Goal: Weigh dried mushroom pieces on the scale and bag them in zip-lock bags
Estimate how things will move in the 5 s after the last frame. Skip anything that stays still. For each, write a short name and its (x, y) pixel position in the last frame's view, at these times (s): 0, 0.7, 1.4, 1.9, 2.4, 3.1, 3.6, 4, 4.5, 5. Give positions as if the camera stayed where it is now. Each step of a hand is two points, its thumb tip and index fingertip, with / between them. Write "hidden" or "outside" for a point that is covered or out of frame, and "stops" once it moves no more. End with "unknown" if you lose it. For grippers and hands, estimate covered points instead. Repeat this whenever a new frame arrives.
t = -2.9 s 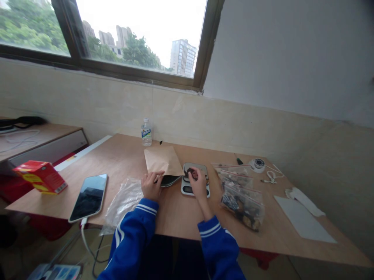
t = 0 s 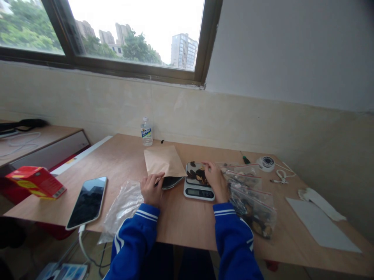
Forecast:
brown kraft paper pouch: (164, 163) (163, 164) (160, 162) (162, 164) (163, 164) (162, 164) (162, 164) (161, 164) (156, 163) (156, 164)
dried mushroom slice: (202, 166) (194, 168) hidden hidden hidden hidden hidden hidden hidden hidden
dried mushroom slice: hidden hidden hidden hidden hidden (183, 184) (196, 179) hidden hidden hidden
left hand: (163, 177)/(163, 175) (162, 177)/(163, 175) (155, 176)/(157, 174) (161, 179)/(164, 176) (163, 179)/(166, 177) (159, 177)/(161, 175) (160, 177)/(160, 175) (158, 177)/(159, 175) (147, 175)/(148, 173) (148, 176)/(149, 174)
right hand: (207, 164)/(202, 162) (197, 166)/(193, 170) (159, 183)/(155, 184) unknown

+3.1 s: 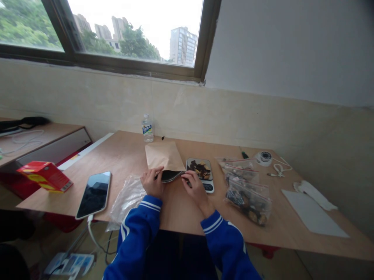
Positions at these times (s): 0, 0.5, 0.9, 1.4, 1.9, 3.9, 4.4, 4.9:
dried mushroom slice: (185, 177) (196, 173) hidden hidden hidden hidden hidden hidden
left hand: (162, 171)/(163, 169) (162, 171)/(163, 169) (161, 171)/(162, 169) (150, 170)/(151, 168) (151, 170)/(152, 168) (160, 172)/(162, 170) stops
right hand: (186, 180)/(182, 177) (197, 175)/(196, 170) (175, 185)/(168, 182) (181, 174)/(177, 167) (183, 173)/(178, 168) unknown

